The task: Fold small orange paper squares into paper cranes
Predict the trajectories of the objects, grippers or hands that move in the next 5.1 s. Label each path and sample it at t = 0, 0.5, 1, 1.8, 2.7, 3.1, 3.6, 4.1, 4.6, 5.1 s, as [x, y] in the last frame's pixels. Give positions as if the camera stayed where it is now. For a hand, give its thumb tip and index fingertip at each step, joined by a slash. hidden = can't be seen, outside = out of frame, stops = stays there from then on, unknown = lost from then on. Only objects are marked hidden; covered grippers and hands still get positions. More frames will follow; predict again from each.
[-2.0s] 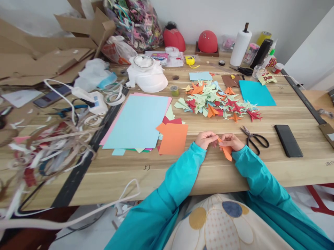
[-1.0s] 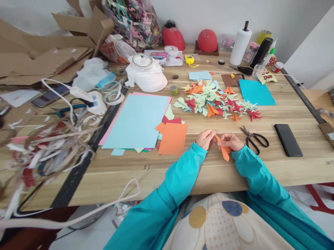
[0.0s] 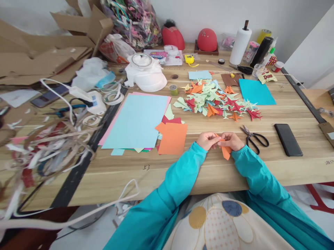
partly folded orange paper crane: [224, 149] [223, 148] [224, 148] [223, 148] [222, 139] stops
left hand: [224, 137]/[218, 143] [221, 135]/[217, 141] [222, 135]/[217, 140] [219, 132]/[216, 140] [212, 128]/[215, 136] [221, 136]/[219, 136] [220, 135]/[218, 136] [221, 136]/[220, 138] [219, 134]/[218, 137] [220, 135]/[218, 136]
right hand: [218, 146]/[222, 142] [217, 143]/[217, 145] [218, 143]/[220, 145] [218, 144]/[220, 146] [218, 142]/[219, 141] [222, 137]/[220, 138] [219, 139]/[216, 138] [219, 139]/[217, 139] [223, 134]/[219, 138] [224, 132]/[225, 144]

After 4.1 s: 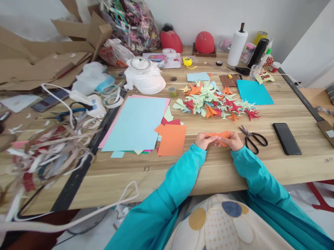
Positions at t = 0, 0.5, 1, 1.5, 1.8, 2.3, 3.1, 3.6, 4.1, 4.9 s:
partly folded orange paper crane: [221, 136] [221, 137] [220, 137] [221, 137] [221, 136] [220, 146] [215, 135] stops
right hand: [218, 139]/[215, 139] [222, 134]/[218, 138] [222, 133]/[223, 144] [219, 136]/[217, 139] [222, 134]/[219, 138] [222, 139]/[218, 132] [220, 141]/[224, 141] [218, 139]/[220, 137] [219, 138]/[222, 136] [221, 137]/[223, 137]

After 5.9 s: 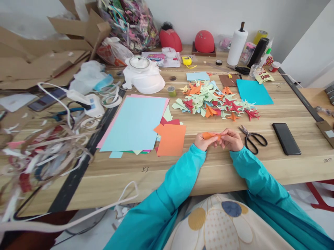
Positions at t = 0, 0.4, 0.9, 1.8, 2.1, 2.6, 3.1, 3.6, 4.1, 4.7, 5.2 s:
left hand: [220, 138]/[220, 136] [219, 137]/[219, 135] [218, 137]/[217, 135] [218, 138]/[217, 135] [218, 137]/[217, 134] [218, 137]/[217, 134] [219, 138]/[219, 136] [219, 138]/[220, 135] [219, 140]/[220, 136] [217, 142]/[218, 135] [219, 145]/[218, 138]
right hand: [221, 137]/[221, 136] [223, 136]/[220, 134] [224, 136]/[218, 134] [225, 134]/[219, 134] [227, 134]/[220, 133] [224, 135]/[219, 134] [221, 138]/[219, 134] [220, 138]/[221, 136] [222, 138]/[222, 137] [220, 141]/[218, 144] [220, 142]/[216, 145]

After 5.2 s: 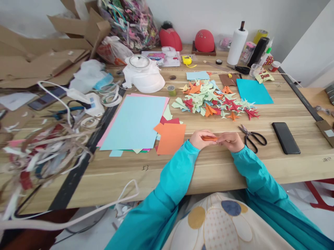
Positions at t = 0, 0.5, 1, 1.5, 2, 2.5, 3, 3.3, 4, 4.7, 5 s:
left hand: [218, 144]/[217, 138] [219, 141]/[216, 138] [219, 141]/[216, 139] [219, 141]/[216, 140] [217, 138]/[217, 137] [217, 138]/[217, 138] [217, 137]/[217, 136] [218, 140]/[217, 135] [219, 138]/[218, 138] [218, 137]/[216, 138] [219, 140]/[216, 137]
right hand: [219, 141]/[216, 144] [216, 142]/[215, 137] [216, 141]/[214, 139] [217, 141]/[214, 139] [217, 141]/[216, 137] [218, 139]/[216, 139] [218, 139]/[217, 137] [218, 138]/[217, 137] [218, 139]/[216, 138] stops

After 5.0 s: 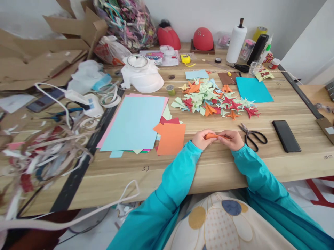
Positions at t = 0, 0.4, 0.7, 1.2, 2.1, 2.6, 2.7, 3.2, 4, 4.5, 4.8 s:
left hand: [219, 139]/[216, 136] [218, 135]/[216, 136] [219, 135]/[216, 137] [215, 132]/[215, 137] [217, 134]/[217, 140] [214, 131]/[212, 137] [216, 133]/[213, 135] [216, 133]/[213, 138] [219, 137]/[217, 140] [215, 131]/[212, 139] [214, 130]/[212, 140]

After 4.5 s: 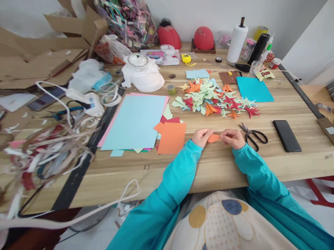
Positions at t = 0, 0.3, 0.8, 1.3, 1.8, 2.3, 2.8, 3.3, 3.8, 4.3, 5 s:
partly folded orange paper crane: [214, 138] [214, 138] [216, 139] [215, 136] [214, 137] [215, 138] [217, 133] [213, 144] [212, 146] [213, 146] [215, 144]
left hand: [216, 130]/[212, 138] [215, 129]/[213, 139] [219, 136]/[215, 136] [220, 138]/[220, 133] [219, 138]/[218, 135] [219, 139]/[218, 139] [219, 135]/[219, 132] [220, 134]/[221, 140] [222, 137]/[221, 142] stops
right hand: [220, 137]/[221, 139] [220, 137]/[221, 139] [219, 138]/[218, 138] [217, 139]/[216, 134] [219, 138]/[216, 135] [217, 140]/[217, 139] [222, 135]/[220, 132] [220, 137]/[218, 137] stops

